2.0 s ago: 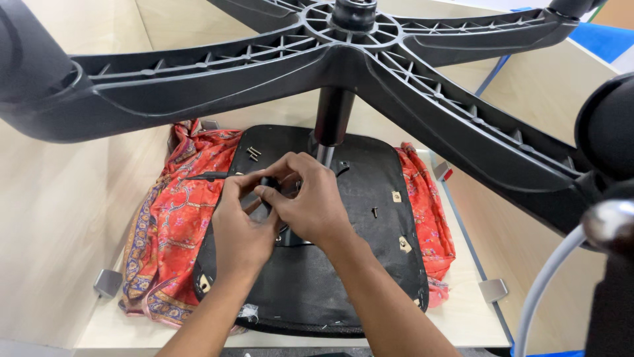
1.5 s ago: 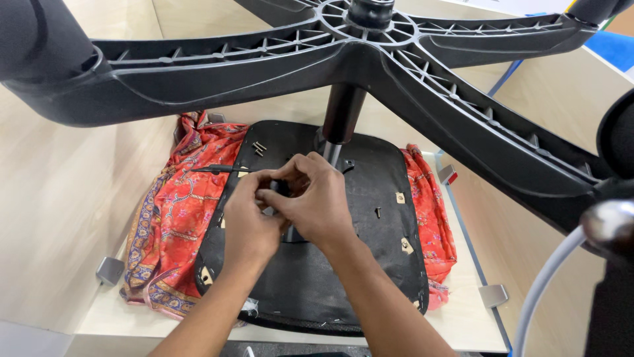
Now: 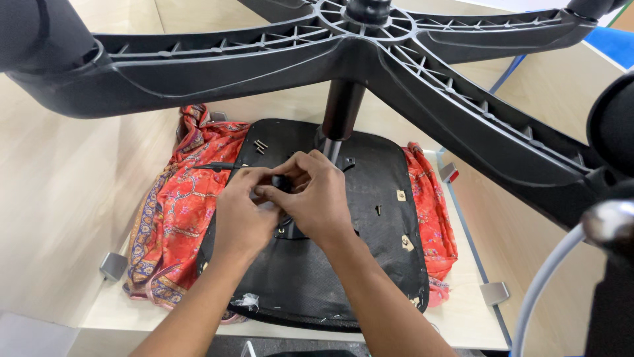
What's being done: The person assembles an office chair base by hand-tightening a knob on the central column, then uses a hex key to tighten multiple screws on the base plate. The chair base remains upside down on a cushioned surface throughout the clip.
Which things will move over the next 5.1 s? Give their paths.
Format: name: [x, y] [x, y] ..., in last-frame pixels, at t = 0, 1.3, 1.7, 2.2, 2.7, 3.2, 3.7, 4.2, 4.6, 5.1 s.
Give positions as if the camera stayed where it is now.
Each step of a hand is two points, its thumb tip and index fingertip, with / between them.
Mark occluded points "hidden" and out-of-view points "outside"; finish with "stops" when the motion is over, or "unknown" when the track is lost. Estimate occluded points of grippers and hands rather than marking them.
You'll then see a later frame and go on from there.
black-handled screwdriver: [281, 183] [278, 181] [272, 182] [272, 184] [270, 182] [260, 196] [258, 200] [275, 186] stops
left hand: [276, 198]/[272, 174] [289, 197]/[272, 164] [283, 193]/[259, 148] [282, 195]/[262, 150] [276, 189]/[260, 176] [272, 208]/[263, 168] [260, 208]/[256, 158] [278, 202]/[274, 179] [278, 198]/[274, 179] [278, 194]/[268, 164]
right hand: [263, 191]/[274, 176] [266, 187]/[272, 172] [273, 181]/[277, 171] [269, 183]/[265, 171] [258, 183]/[266, 171] [261, 193]/[268, 184] [252, 205]/[254, 188] [269, 185]/[278, 177] [262, 189]/[272, 178] [261, 188]/[269, 178]

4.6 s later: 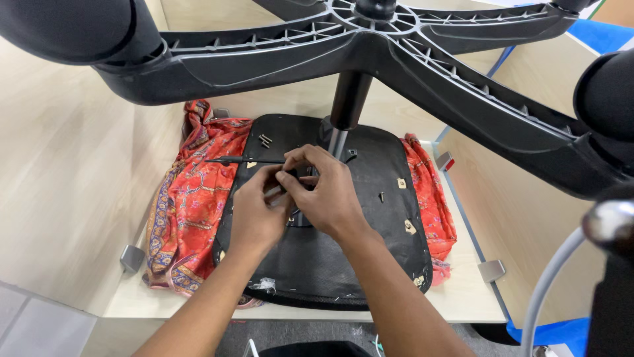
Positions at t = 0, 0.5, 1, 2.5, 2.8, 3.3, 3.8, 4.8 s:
black-handled screwdriver: [286, 175] [286, 173] [289, 175] [291, 170] [281, 168] [288, 168] [297, 168] [295, 166]
left hand: [290, 189]/[285, 171] [291, 184]/[281, 157] [297, 188]/[276, 144] [296, 183]/[271, 148] [288, 185]/[274, 149] [294, 181]/[288, 158] [305, 177]/[285, 146] [299, 176]/[278, 138]
right hand: [278, 179]/[287, 169] [278, 178]/[284, 169] [285, 172]/[283, 164] [278, 175]/[291, 163] [280, 178]/[282, 157] [280, 175]/[285, 161] [294, 166]/[300, 158] [292, 175]/[292, 158]

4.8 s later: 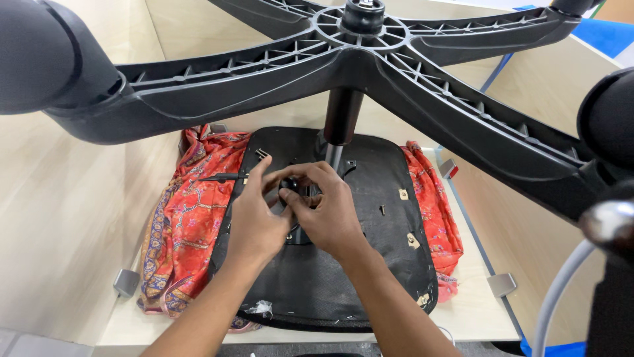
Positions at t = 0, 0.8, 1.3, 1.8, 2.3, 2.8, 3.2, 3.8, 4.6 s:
black-handled screwdriver: [287, 185] [288, 185] [292, 185] [293, 189] [287, 183] [278, 179] [269, 191] [284, 184] [296, 185]
left hand: [292, 195]/[269, 157] [292, 193]/[289, 168] [299, 202]/[282, 166] [298, 206]/[285, 183] [290, 199]/[284, 184] [289, 193]/[283, 174] [285, 202]/[259, 181] [293, 197]/[285, 168] [295, 201]/[276, 157]
right hand: [284, 195]/[284, 177] [282, 185]/[282, 169] [278, 190]/[284, 175] [279, 192]/[286, 181] [276, 184]/[281, 172] [273, 184]/[277, 169] [261, 198]/[266, 186] [278, 183]/[282, 173] [288, 184]/[285, 174]

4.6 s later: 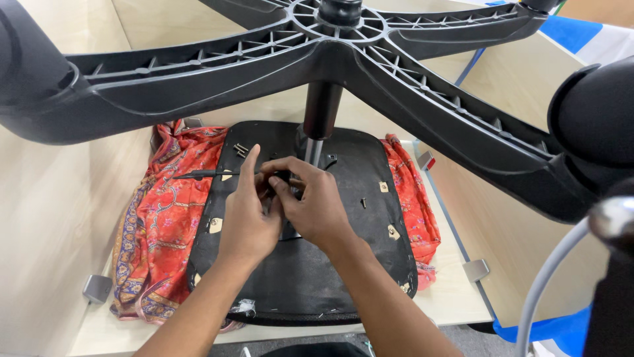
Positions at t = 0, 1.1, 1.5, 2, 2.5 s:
left hand: [278, 196]/[257, 152] [275, 199]/[264, 180] [278, 197]/[272, 171] [274, 195]/[262, 175] [275, 191]/[266, 169]
right hand: [270, 180]/[266, 169] [260, 187]/[269, 175] [289, 185]/[272, 164] [259, 189]/[278, 171] [257, 181]/[268, 169]

